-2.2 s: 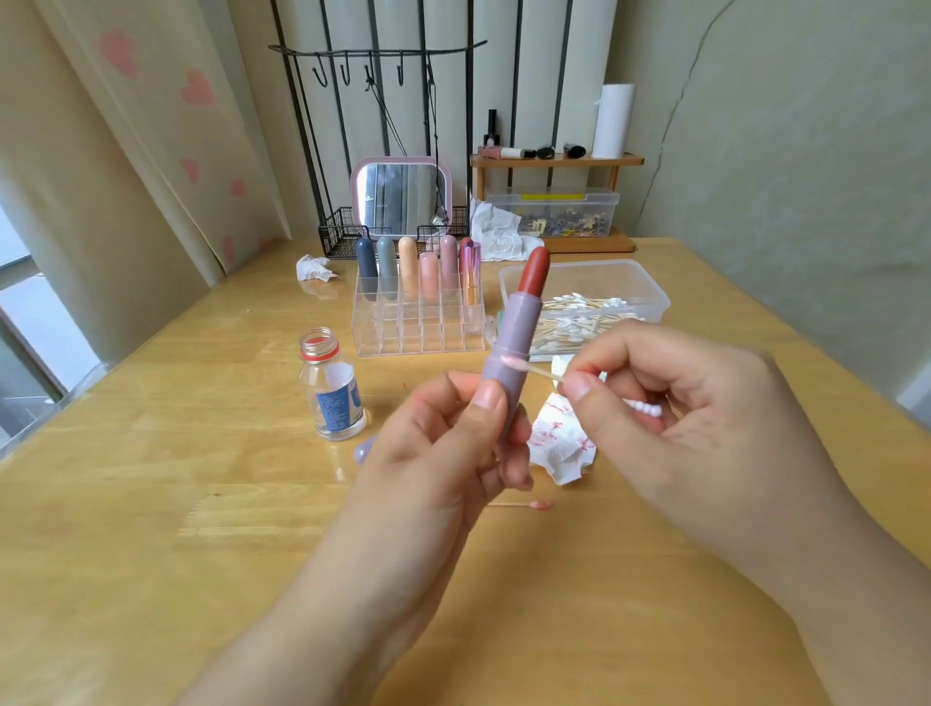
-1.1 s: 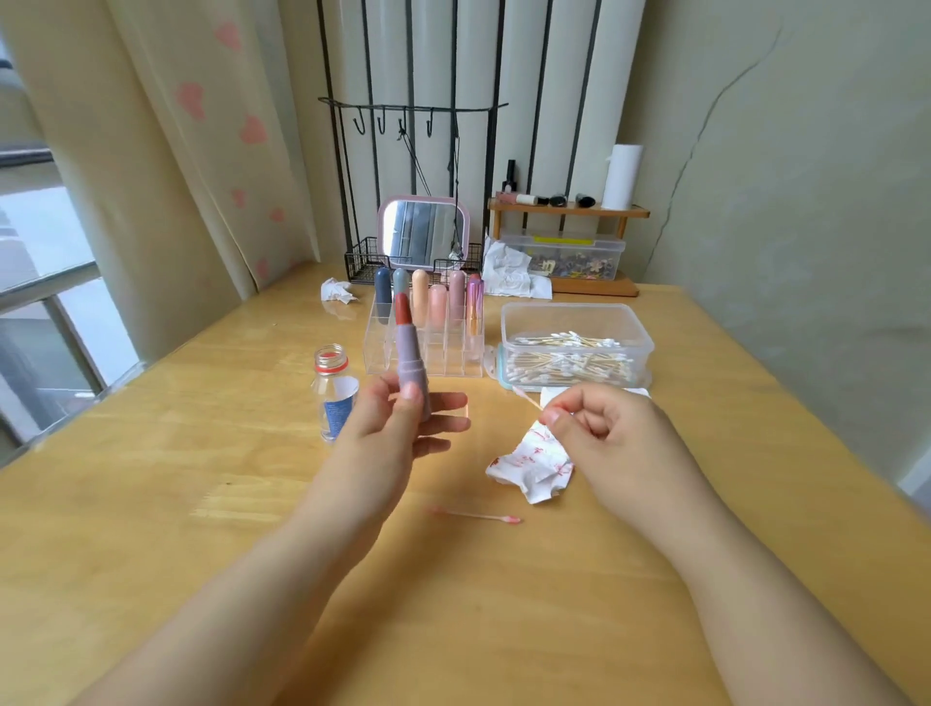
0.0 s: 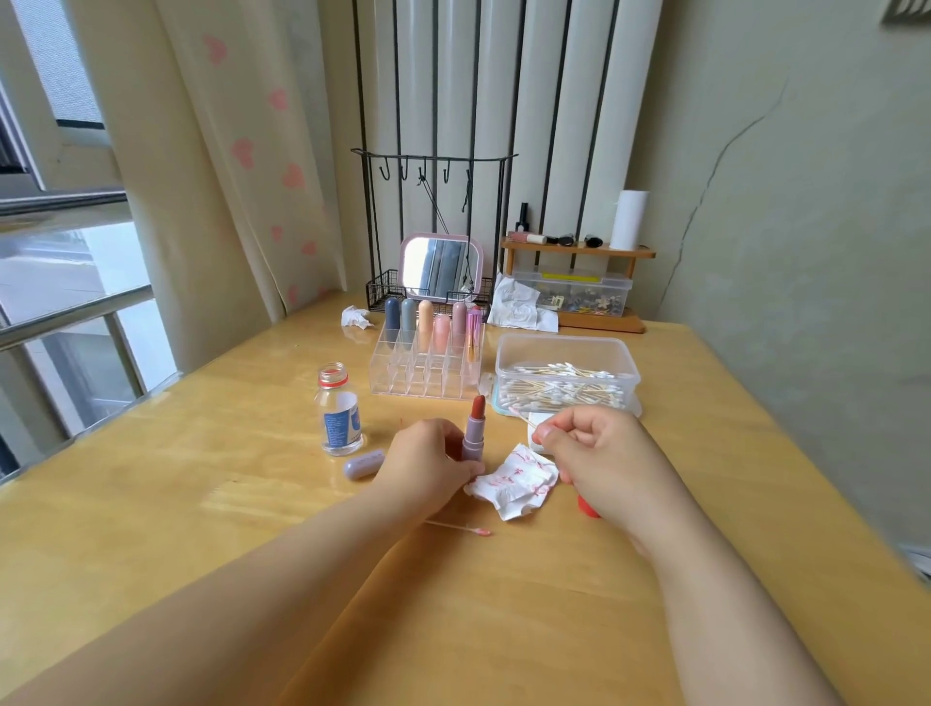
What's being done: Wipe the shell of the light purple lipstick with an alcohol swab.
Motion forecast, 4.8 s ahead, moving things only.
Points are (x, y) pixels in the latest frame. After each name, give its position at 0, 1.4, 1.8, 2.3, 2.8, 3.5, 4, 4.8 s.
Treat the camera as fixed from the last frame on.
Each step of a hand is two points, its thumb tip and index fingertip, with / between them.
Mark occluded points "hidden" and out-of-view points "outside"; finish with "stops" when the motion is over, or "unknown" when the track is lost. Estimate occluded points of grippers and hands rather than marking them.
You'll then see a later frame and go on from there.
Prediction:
light purple lipstick cap: (365, 464) (369, 457) (379, 440) (379, 468) (382, 476) (389, 489) stops
cotton swab: (535, 428) (435, 459) (404, 439) (377, 445) (365, 466) (358, 461) (369, 468) (367, 454)
left hand: (479, 458)/(466, 445) (371, 480)/(372, 459) (365, 430)/(384, 433) (402, 475)/(398, 482) (398, 466)/(393, 495) (394, 480)/(392, 501) stops
right hand: (540, 426)/(535, 443) (465, 467)/(467, 482) (457, 464)/(449, 471) (435, 468)/(433, 474) (421, 486)/(425, 496) (412, 487)/(416, 491) (425, 486)/(433, 501) (424, 477)/(428, 492)

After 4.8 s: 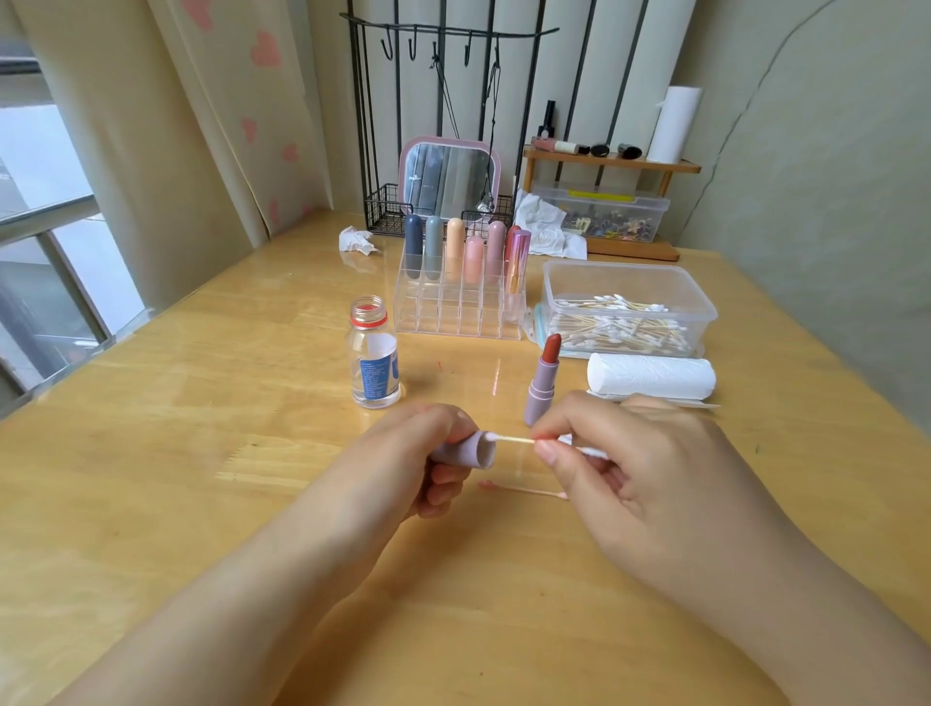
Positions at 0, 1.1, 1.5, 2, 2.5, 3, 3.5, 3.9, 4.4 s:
light purple lipstick: (543, 383) (543, 383) (543, 383) (543, 383) (528, 367) (510, 370) (503, 387) (494, 391) (421, 364)
light purple lipstick cap: (465, 450) (449, 420) (445, 435) (449, 442) (434, 437) hidden hidden hidden (446, 444)
cotton swab: (547, 444) (564, 437) (543, 470) stops
left hand: (452, 438)/(472, 466) (464, 411)/(467, 418) (458, 436)/(449, 417) (467, 444)/(459, 411) (484, 422)/(464, 375) (516, 425)/(524, 447) (516, 435)/(517, 435) (491, 397)/(526, 430) (428, 364)/(433, 369)
right hand: (545, 449)/(545, 466) (556, 439)/(554, 453) (527, 460)/(518, 455) (547, 409)/(566, 365) (507, 359)/(506, 376) (472, 369)/(464, 391) (491, 365)/(473, 386) (489, 355)/(462, 390) (437, 440)/(420, 410)

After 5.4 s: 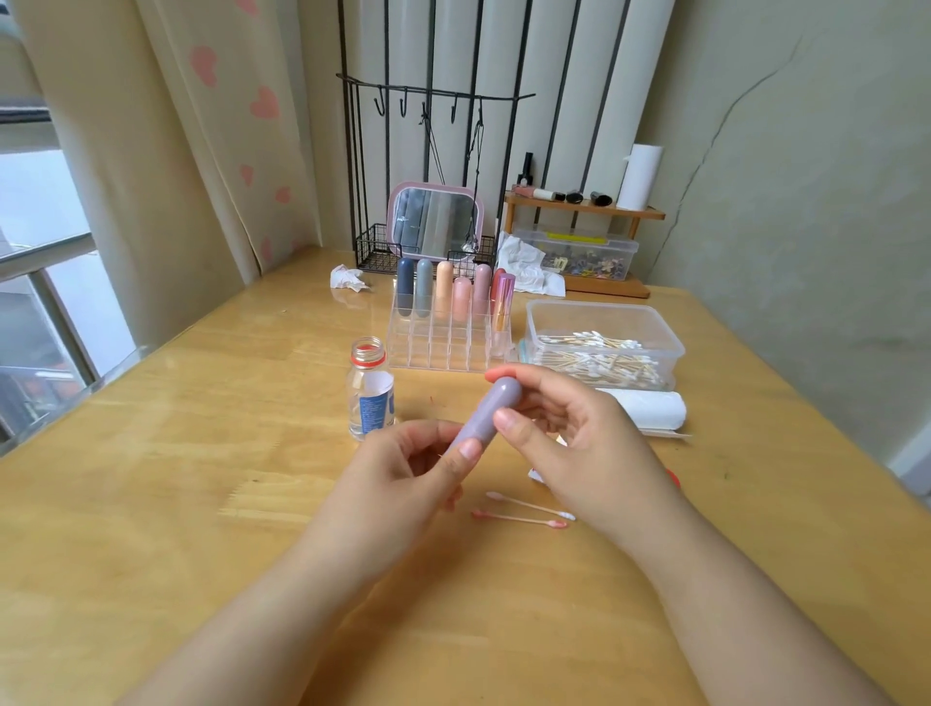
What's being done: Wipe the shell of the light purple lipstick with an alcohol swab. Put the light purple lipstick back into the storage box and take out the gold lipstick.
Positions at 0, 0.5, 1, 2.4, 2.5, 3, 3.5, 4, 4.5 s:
light purple lipstick: (479, 428) (498, 425) (481, 321) hidden hidden (408, 299) stops
light purple lipstick cap: (498, 400) (513, 397) (489, 292) hidden hidden (409, 284) stops
gold lipstick: (503, 309) (503, 309) hidden (502, 306) (510, 282) (547, 408) (557, 420) (505, 372) (497, 371)
shiny pink-purple lipstick cap: (506, 291) (506, 291) hidden (508, 285) (518, 255) (588, 381) (606, 394) (667, 355) (530, 459)
left hand: (478, 444)/(490, 451) (459, 425)/(449, 409) (357, 303)/(362, 295) (415, 276)/(424, 281) (427, 283)/(434, 286) (536, 413)/(539, 406) (558, 413)/(551, 431) (488, 385)/(514, 411) (505, 393)/(511, 413)
right hand: (485, 414)/(477, 379) (507, 404)/(490, 390) (486, 300)/(473, 281) (499, 281)/(502, 278) (508, 249)/(511, 245) (572, 381)/(578, 381) (594, 380)/(594, 382) (666, 364)/(676, 351) (518, 457)/(521, 450)

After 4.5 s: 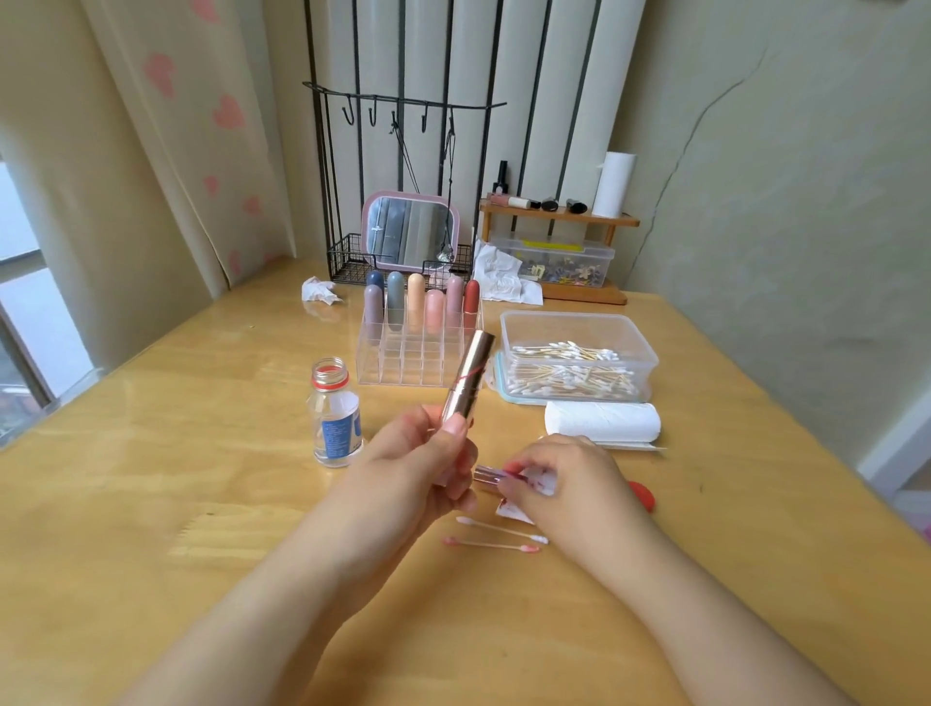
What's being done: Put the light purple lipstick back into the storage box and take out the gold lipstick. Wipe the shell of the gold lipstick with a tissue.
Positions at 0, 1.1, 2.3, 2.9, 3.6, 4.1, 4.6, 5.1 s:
gold lipstick: (464, 390) (564, 448) (522, 431) (496, 428) (543, 428) (543, 427) (539, 422) (545, 430)
shiny pink-purple lipstick cap: (502, 479) (525, 457) (525, 457) (525, 457) hidden hidden hidden hidden
lipstick-stained white tissue: (527, 493) (527, 493) (527, 493) (553, 474) (551, 448) (565, 464) (556, 463) (536, 438)
left hand: (469, 417)/(475, 437) (552, 476)/(557, 501) (513, 458)/(523, 477) (486, 449)/(490, 462) (536, 471)/(550, 474) stops
right hand: (490, 478)/(493, 469) (557, 421)/(560, 422) (555, 420)/(562, 405) (580, 483)/(587, 455) (561, 424)/(576, 379) (551, 425)/(556, 392) (544, 417)/(532, 421) (554, 409)/(510, 402)

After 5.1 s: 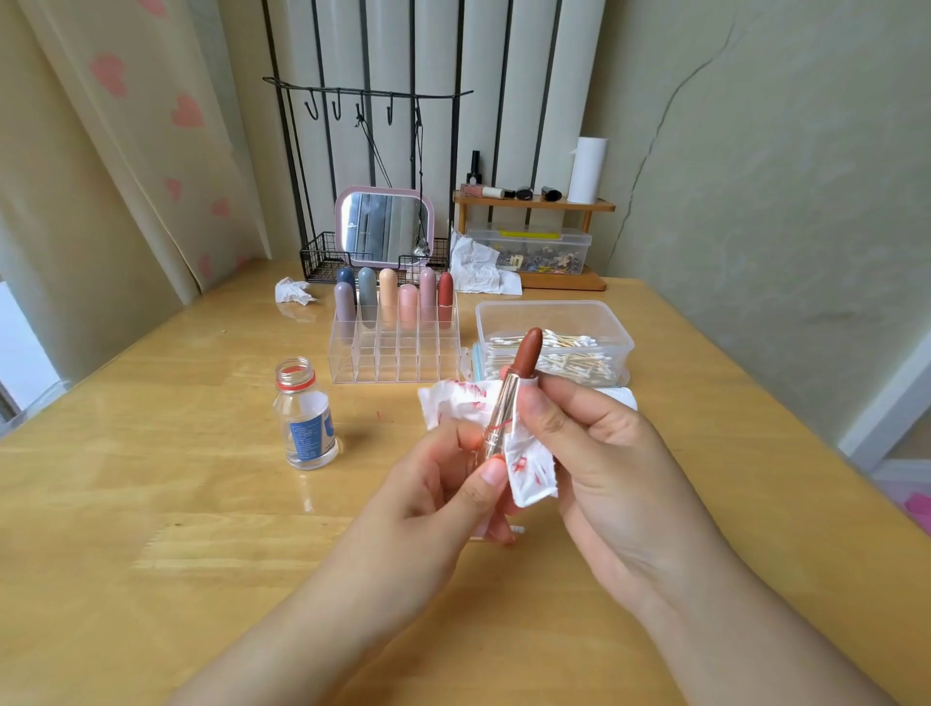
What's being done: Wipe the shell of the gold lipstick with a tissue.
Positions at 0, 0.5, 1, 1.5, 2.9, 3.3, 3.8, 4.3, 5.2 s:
gold lipstick: (500, 419) (502, 420) (517, 432) (519, 424) (523, 419) (518, 414) (528, 407) (537, 406) (527, 402)
lipstick-stained white tissue: (496, 428) (496, 425) (499, 419) (499, 414) (506, 404) (504, 396) (508, 389) (517, 391) (509, 407)
left hand: (503, 464)/(515, 462) (504, 465)/(506, 465) (515, 467)/(540, 516) (527, 470)/(547, 501) (537, 457)/(526, 490) (517, 481)/(510, 483) (526, 468)/(525, 489) (510, 445)/(546, 493) (513, 463)/(511, 472)
right hand: (512, 397)/(473, 392) (513, 397)/(485, 449) (523, 391)/(480, 437) (537, 394)/(494, 433) (542, 380)/(490, 419) (553, 370)/(486, 396) (566, 367)/(495, 392) (561, 357)/(499, 399) (542, 383)/(484, 407)

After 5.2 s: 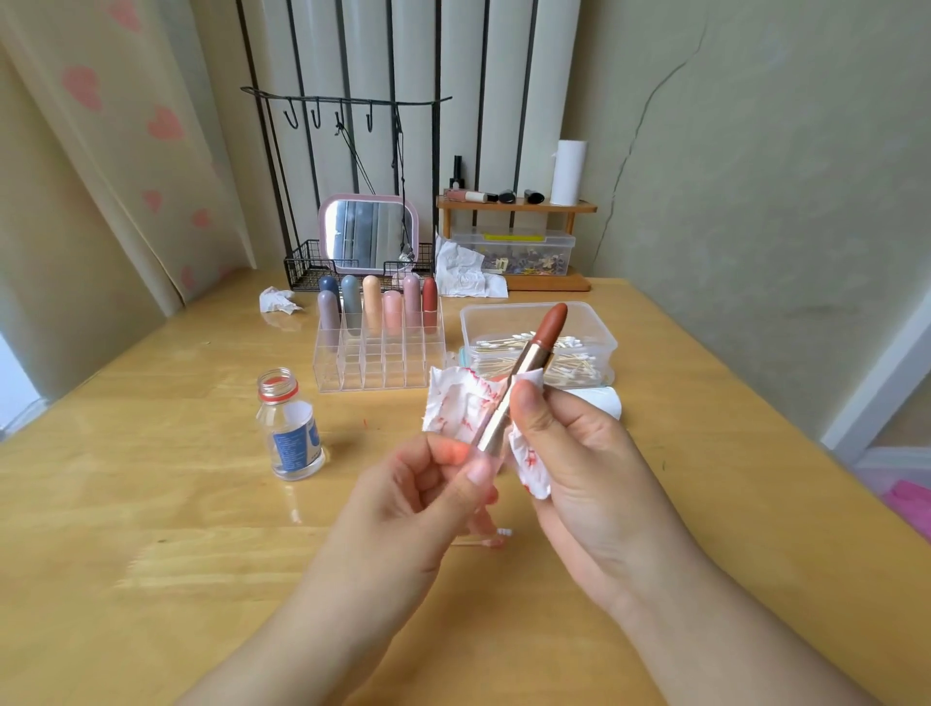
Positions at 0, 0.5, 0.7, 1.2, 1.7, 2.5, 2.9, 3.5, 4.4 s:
gold lipstick: (505, 406) (507, 404) (509, 408) (513, 408) (508, 409) (506, 407) (503, 404) (502, 407) (487, 419)
lipstick-stained white tissue: (483, 413) (482, 413) (483, 415) (483, 417) (480, 419) (479, 419) (472, 418) (472, 422) (492, 444)
left hand: (492, 468)/(493, 477) (520, 458)/(501, 482) (485, 459)/(517, 484) (487, 461)/(519, 485) (492, 466)/(516, 488) (502, 476)/(487, 471) (494, 486)/(485, 471) (509, 471)/(488, 481) (497, 475)/(473, 479)
right hand: (518, 388)/(464, 413) (524, 385)/(464, 419) (524, 376)/(469, 427) (524, 379)/(479, 435) (517, 384)/(477, 437) (513, 395)/(468, 436) (500, 383)/(463, 430) (486, 384)/(464, 437) (482, 409)/(477, 452)

